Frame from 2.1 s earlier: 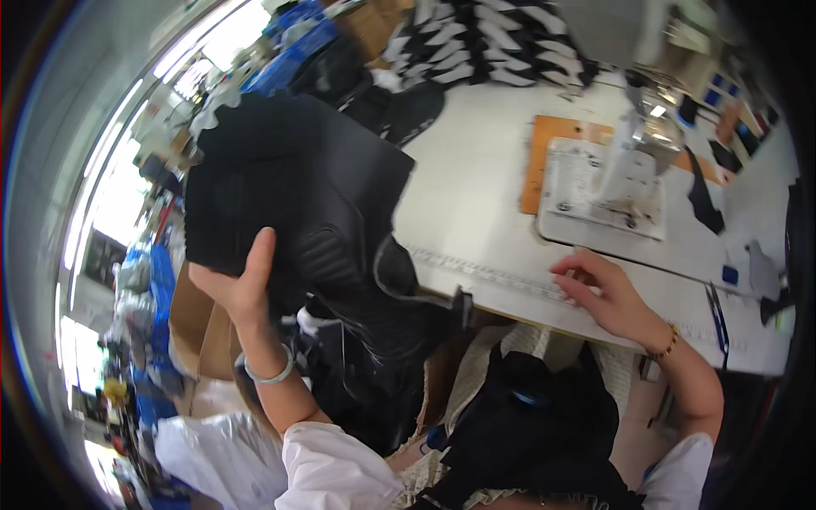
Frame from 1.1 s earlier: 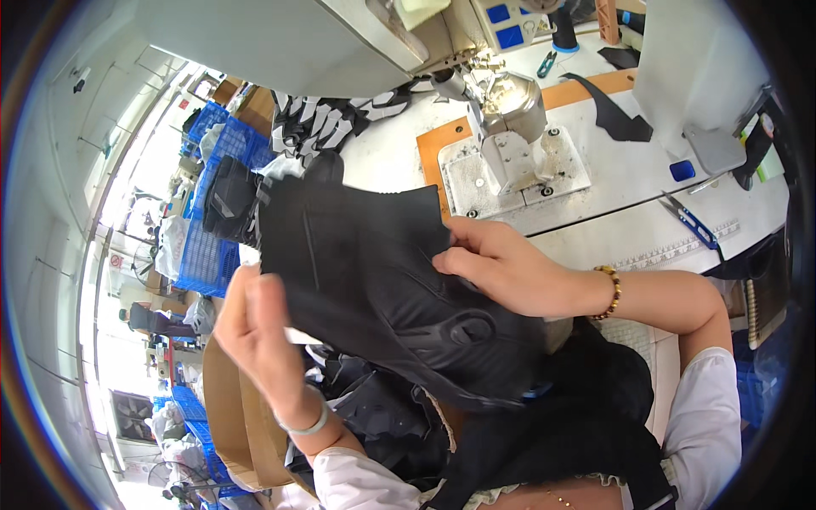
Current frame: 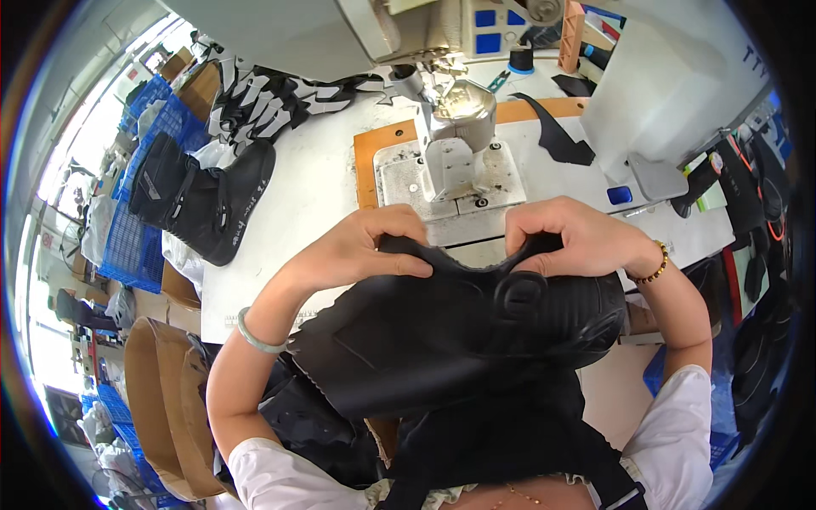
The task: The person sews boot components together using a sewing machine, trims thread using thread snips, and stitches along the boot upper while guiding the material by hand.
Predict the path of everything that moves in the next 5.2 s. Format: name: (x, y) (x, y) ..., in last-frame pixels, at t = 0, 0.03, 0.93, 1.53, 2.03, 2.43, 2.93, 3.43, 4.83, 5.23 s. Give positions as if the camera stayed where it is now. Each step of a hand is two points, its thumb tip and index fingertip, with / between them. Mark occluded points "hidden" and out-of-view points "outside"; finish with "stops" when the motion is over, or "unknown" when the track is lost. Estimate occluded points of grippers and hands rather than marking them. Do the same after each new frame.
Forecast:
black leather boot upper: (453, 325) (453, 326) (417, 210) (417, 202) (416, 202) (416, 205) (413, 205) (412, 205) (402, 183) (400, 178)
left hand: (425, 272)/(430, 247) (426, 272)/(430, 249) (382, 83)/(383, 65) (337, 79)/(338, 67) (335, 77)/(337, 67) (350, 78)/(354, 69) (355, 76)/(359, 70) (355, 74)/(359, 71) (536, 232)/(500, 223) (524, 228)/(488, 218)
right hand: (514, 282)/(519, 260) (514, 282)/(520, 260) (469, 157)/(492, 169) (468, 156)/(491, 161) (469, 156)/(490, 162) (473, 152)/(492, 156) (475, 151)/(494, 155) (472, 159)/(490, 162) (481, 154)/(486, 167) (479, 149)/(487, 165)

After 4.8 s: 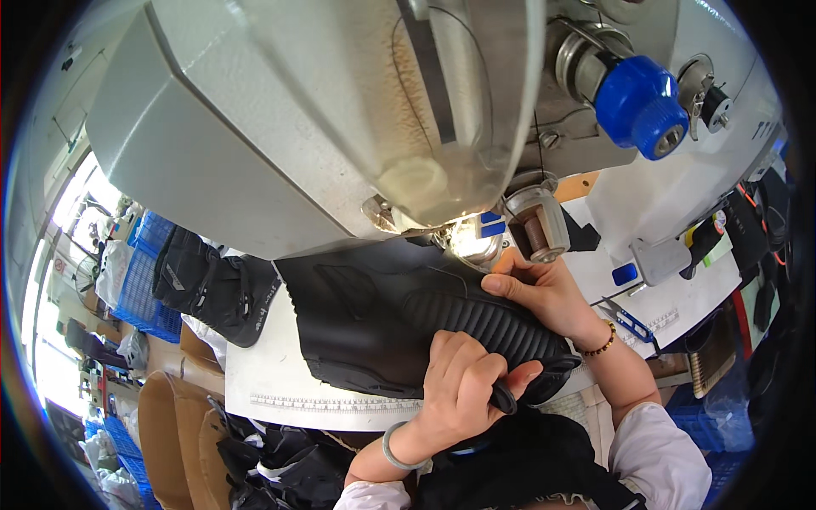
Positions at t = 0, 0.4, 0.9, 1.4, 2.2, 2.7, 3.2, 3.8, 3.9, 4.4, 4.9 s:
black leather boot upper: (414, 319) (413, 318) (410, 306) (421, 304) (417, 295) (420, 315) (418, 315) (423, 311) (414, 295) (413, 296) (415, 288)
left hand: (533, 360)/(499, 362) (520, 365)/(488, 364) (454, 386)/(439, 366) (399, 362)/(403, 352) (468, 330)/(432, 316) (358, 336)/(320, 325) (335, 304)/(300, 277) (466, 444)/(434, 403) (488, 423)/(484, 359) (446, 353)/(458, 327) (427, 340)/(453, 315)
right hand: (487, 283)/(492, 291) (485, 278)/(492, 287) (478, 275)/(481, 291) (477, 282)/(475, 293) (471, 289)/(475, 311) (476, 283)/(478, 311) (465, 281)/(463, 308) (474, 316)/(492, 325) (474, 319)/(487, 327) (478, 320)/(494, 334) (475, 310)/(482, 321)

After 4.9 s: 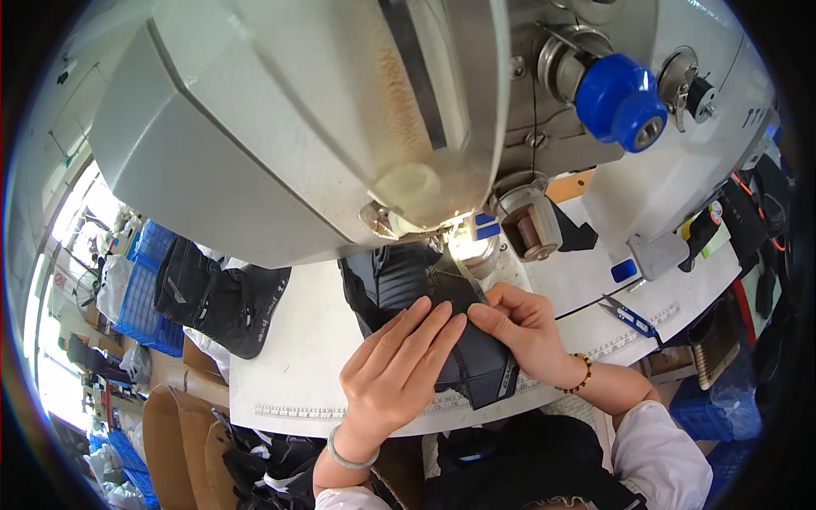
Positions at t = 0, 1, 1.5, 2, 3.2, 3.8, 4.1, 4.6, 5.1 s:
black leather boot upper: (414, 293) (422, 302) (420, 301) (418, 300) (421, 306) (421, 294) (413, 295) (411, 292) (398, 292)
left hand: (428, 344)/(453, 318) (386, 332)/(405, 268) (402, 328)/(371, 244) (411, 316)/(356, 245) (389, 311)/(428, 281) (390, 312)/(417, 286) (428, 335)/(446, 300) (433, 333)/(440, 300) (441, 334)/(443, 301)
right hand: (476, 313)/(483, 324) (460, 296)/(478, 313) (457, 297)/(481, 316) (458, 299)/(475, 319) (465, 305)/(464, 308) (468, 324)/(463, 323) (474, 331)/(473, 329) (491, 307)/(482, 282) (485, 330)/(473, 321)

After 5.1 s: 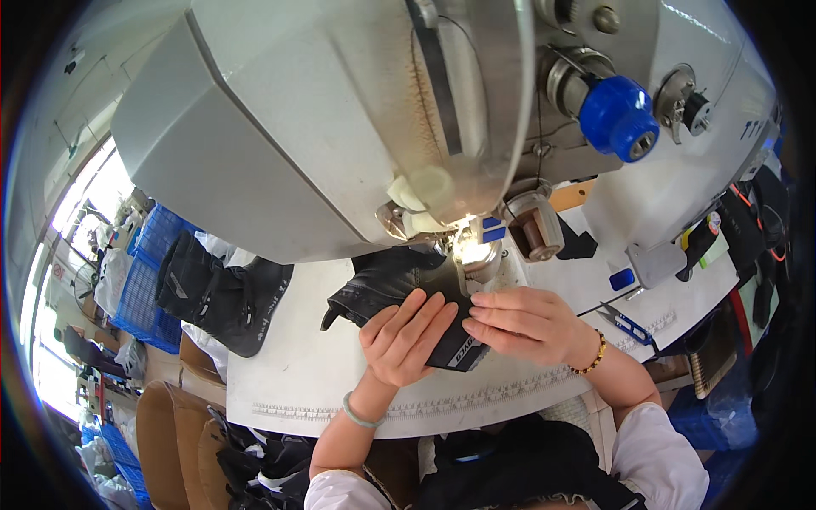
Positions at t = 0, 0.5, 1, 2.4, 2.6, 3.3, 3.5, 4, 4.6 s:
left hand: (442, 336)/(446, 304) (448, 328)/(449, 293) (450, 322)/(451, 287) (428, 320)/(437, 287) (437, 317)/(421, 290) (430, 313)/(432, 287) (431, 314)/(442, 292) (427, 318)/(452, 302) (450, 314)/(466, 294)
right hand: (486, 332)/(475, 324) (488, 323)/(476, 311) (487, 310)/(475, 298) (478, 300)/(481, 320) (480, 299)/(484, 321) (480, 298)/(486, 319) (479, 301)/(487, 321) (520, 260)/(492, 302) (518, 200)/(505, 227)

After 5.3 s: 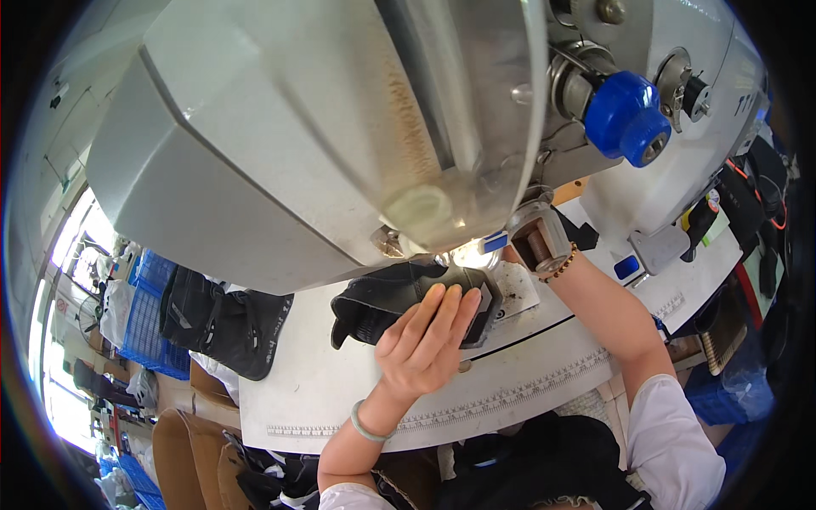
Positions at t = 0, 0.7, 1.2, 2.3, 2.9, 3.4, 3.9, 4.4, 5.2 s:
black leather boot upper: (402, 300) (398, 287) (418, 283) (417, 271) (419, 270) (417, 271) (417, 270) (421, 266) (415, 270)
left hand: (456, 310)/(468, 296) (446, 304)/(455, 281) (430, 297)/(448, 282) (418, 293)/(435, 275) (420, 296)/(438, 273) (418, 289)/(440, 271) (417, 284)/(435, 267) (414, 285)/(426, 267) (403, 283)/(427, 271)
right hand: (468, 222)/(462, 221) (489, 214)/(485, 208) (488, 220)/(483, 219) (497, 215)/(497, 229) (493, 214)/(491, 223) (491, 214)/(483, 216) (487, 213)/(479, 208) (484, 217)/(476, 209) (469, 211)/(459, 206)

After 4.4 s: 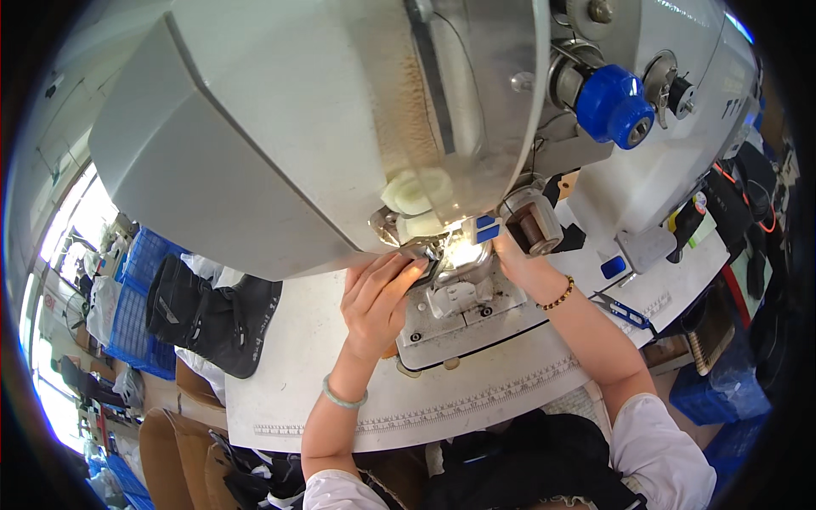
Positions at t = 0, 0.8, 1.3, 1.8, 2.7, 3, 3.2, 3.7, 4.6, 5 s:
black leather boot upper: (411, 261) (405, 266) (392, 275) (389, 279) (393, 277) (394, 277) (391, 276) (391, 278) (383, 290) (388, 281)
left hand: (403, 280)/(416, 262) (393, 278)/(416, 266) (406, 292)/(421, 275) (406, 293)/(423, 273) (410, 297)/(424, 280) (408, 293)/(421, 278) (405, 288)/(420, 273) (402, 286)/(418, 269) (389, 286)/(402, 260) (388, 291)/(406, 262)
right hand: (473, 214)/(465, 206) (458, 208)/(449, 203) (496, 266)/(498, 254) (465, 295)/(452, 287) (454, 308)/(442, 295) (453, 306)/(438, 294) (454, 303)/(438, 288) (448, 298)/(437, 284) (442, 305)/(425, 292) (449, 305)/(429, 290)

